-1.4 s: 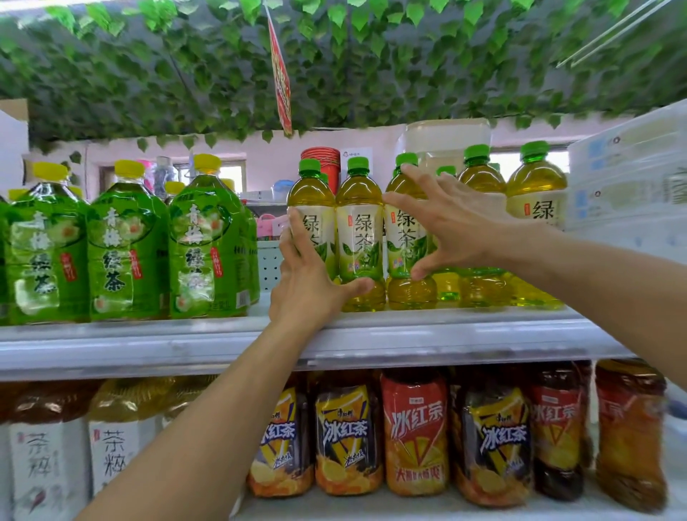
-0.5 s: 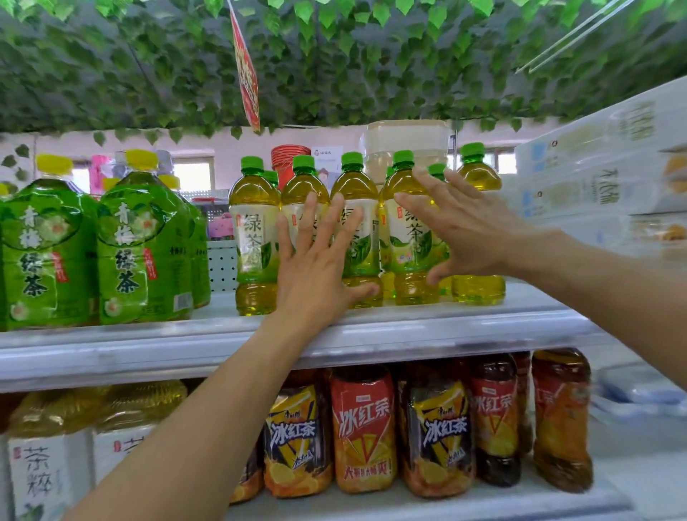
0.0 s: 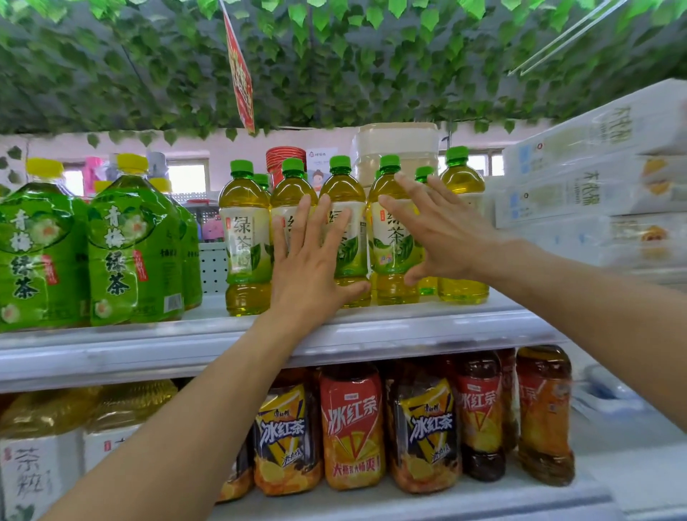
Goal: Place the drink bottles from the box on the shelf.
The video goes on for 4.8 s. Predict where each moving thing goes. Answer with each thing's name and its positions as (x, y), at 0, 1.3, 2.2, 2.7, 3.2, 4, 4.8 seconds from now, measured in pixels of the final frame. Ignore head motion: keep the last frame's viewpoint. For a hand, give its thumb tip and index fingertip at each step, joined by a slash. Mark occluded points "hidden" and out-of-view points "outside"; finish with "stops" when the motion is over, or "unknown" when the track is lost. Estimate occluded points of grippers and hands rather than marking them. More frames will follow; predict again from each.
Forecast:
slim green tea bottle with green cap: (462, 226) (462, 226) (439, 229) stops
slim green tea bottle with green cap: (245, 238) (245, 238) (251, 239) (250, 239) (251, 236) (252, 237) (265, 239)
left hand: (370, 278)/(343, 201) (402, 189)/(357, 101) (291, 269)/(274, 245) (289, 263)/(254, 234) (297, 276)/(250, 243) (301, 276)/(246, 231) (223, 312)/(184, 253)
right hand: (399, 281)/(381, 188) (446, 218)/(470, 206) (418, 257)/(412, 240) (419, 255)/(430, 230) (358, 270)/(432, 189) (321, 169)/(332, 166) (231, 243)/(230, 197)

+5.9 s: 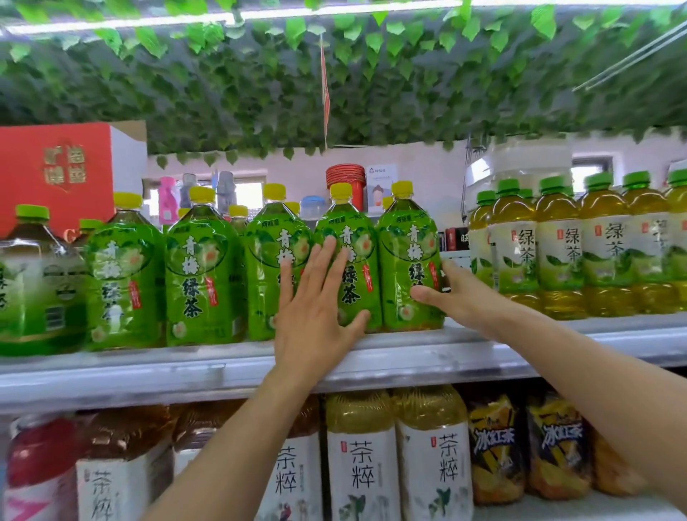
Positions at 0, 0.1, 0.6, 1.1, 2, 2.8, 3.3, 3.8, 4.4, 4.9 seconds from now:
green plum tea bottle with yellow cap: (127, 274) (127, 274) (127, 274) (127, 274) (154, 273) (189, 270) (189, 268) (174, 267) (185, 267) (171, 269)
left hand: (369, 308)/(344, 244) (370, 306)/(345, 241) (303, 326)/(274, 234) (301, 320)/(273, 232) (147, 308)/(69, 253) (152, 311)/(135, 275) (175, 314)/(123, 266) (193, 327)/(98, 260) (178, 321)/(108, 255) (225, 315)/(158, 234)
right hand: (406, 286)/(415, 270) (407, 288)/(420, 263) (355, 325)/(332, 262) (347, 323)/(323, 260) (232, 344)/(213, 280) (207, 333)/(193, 259) (201, 336)/(182, 273) (261, 338)/(240, 285) (234, 337)/(210, 289) (274, 337)/(255, 269)

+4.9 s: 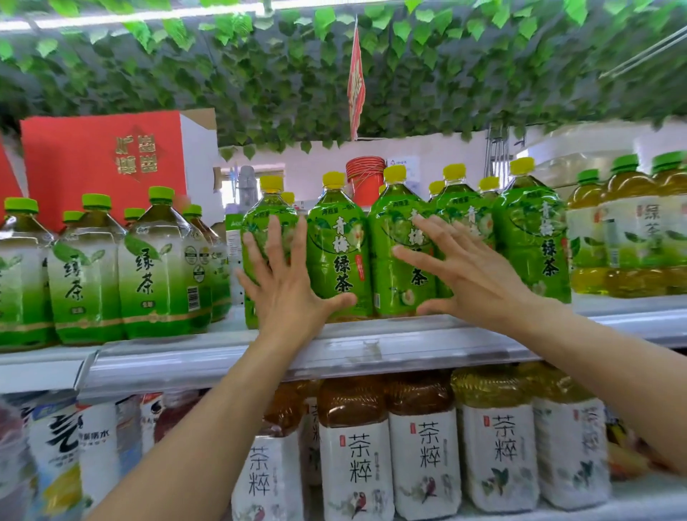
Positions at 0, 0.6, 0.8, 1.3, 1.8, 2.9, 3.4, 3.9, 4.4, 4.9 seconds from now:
green plum tea bottle with yellow cap: (532, 234) (532, 234) (529, 232) (525, 235) (518, 234) (528, 234) stops
left hand: (359, 294)/(297, 213) (355, 297)/(294, 216) (356, 295)/(274, 218) (352, 294)/(247, 229) (344, 294)/(250, 226) (344, 294)/(253, 229) (341, 295)/(250, 228) (341, 294)/(247, 229) (344, 282)/(237, 236) (349, 288)/(252, 233)
right hand: (414, 314)/(392, 246) (426, 301)/(410, 253) (505, 270)/(538, 212) (504, 285)/(556, 253) (494, 287)/(552, 241) (413, 306)/(389, 270) (393, 292)/(368, 289) (378, 301)/(372, 271) (504, 237)/(571, 212) (496, 264)/(541, 249)

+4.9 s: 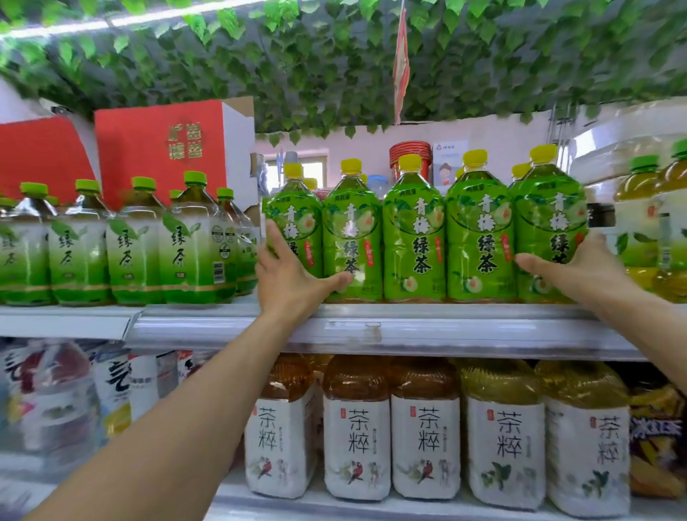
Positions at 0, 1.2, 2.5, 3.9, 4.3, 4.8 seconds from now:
green plum tea bottle with yellow cap: (293, 234) (260, 238) (260, 238) hidden hidden hidden
large low-sugar green tea bottle: (196, 240) (170, 244) (190, 244) hidden hidden hidden
left hand: (353, 274)/(265, 217) (126, 223)/(111, 153) (29, 185)/(6, 142) outside outside outside
right hand: (512, 258)/(567, 245) (170, 266)/(199, 240) (182, 264)/(219, 252) outside outside outside

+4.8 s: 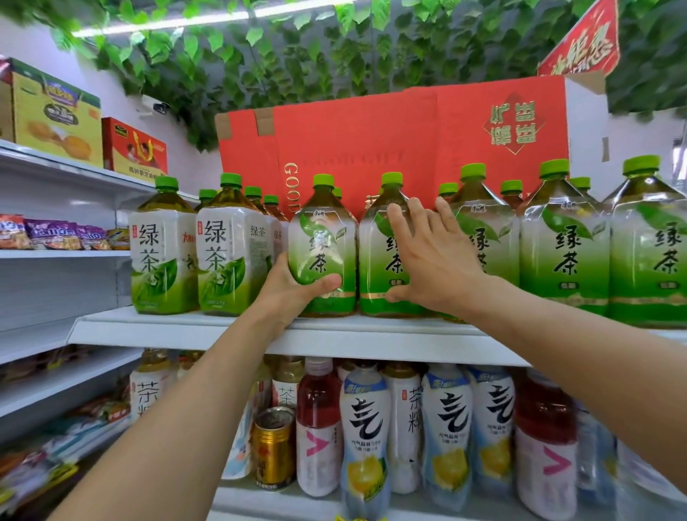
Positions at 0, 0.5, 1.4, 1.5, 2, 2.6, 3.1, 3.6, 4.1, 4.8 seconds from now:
large white-label green tea bottle: (163, 247) (163, 247) (163, 247) (164, 249) (169, 250) (182, 250) (179, 249) (171, 247) (179, 248) (179, 248)
large white-label green tea bottle: (232, 246) (232, 246) (232, 246) (231, 249) (242, 249) (247, 249) (243, 249) (239, 245) (232, 247) (232, 247)
left hand: (344, 279)/(312, 252) (353, 297)/(312, 249) (132, 222)/(95, 204) (142, 237)/(127, 226) (149, 270)/(195, 256) (182, 260)/(203, 256) (173, 256)/(203, 252) (169, 250)/(198, 250) (310, 305)/(277, 229) (343, 282)/(314, 247)
right hand: (381, 298)/(393, 202) (378, 300)/(394, 202) (189, 286)/(230, 219) (192, 267)/(256, 224) (213, 260)/(241, 240) (211, 261)/(249, 251) (220, 262)/(244, 241) (227, 250)/(243, 235) (352, 273)/(361, 223) (460, 319)/(456, 199)

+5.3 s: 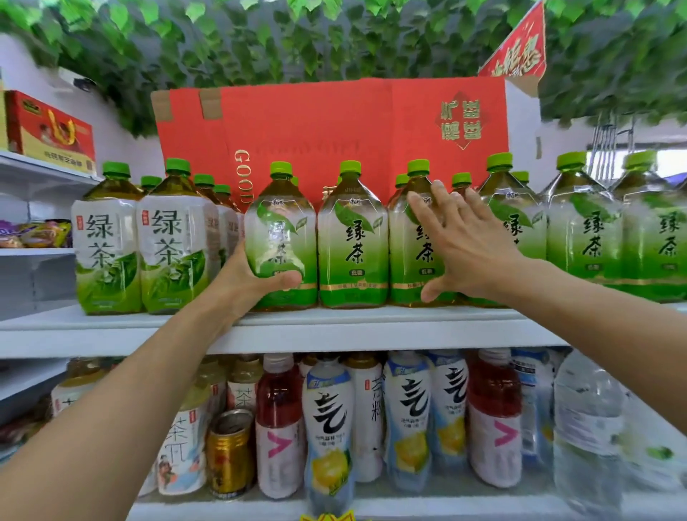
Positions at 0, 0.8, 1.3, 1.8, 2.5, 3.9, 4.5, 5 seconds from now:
large low-sugar green tea bottle: (652, 228) (652, 228) (652, 228) (652, 228) (652, 228) (652, 228) outside outside
left hand: (306, 278)/(275, 241) (312, 275)/(238, 213) (467, 265)/(407, 190) (455, 277)/(412, 201) (540, 282)/(492, 192) (599, 291)/(583, 207) (630, 286)/(580, 212) (603, 290)/(581, 206)
right hand: (415, 301)/(413, 188) (497, 295)/(492, 226) (511, 299)/(501, 222) (501, 294)/(494, 220) (582, 293)/(600, 213) (650, 294)/(635, 236) outside outside

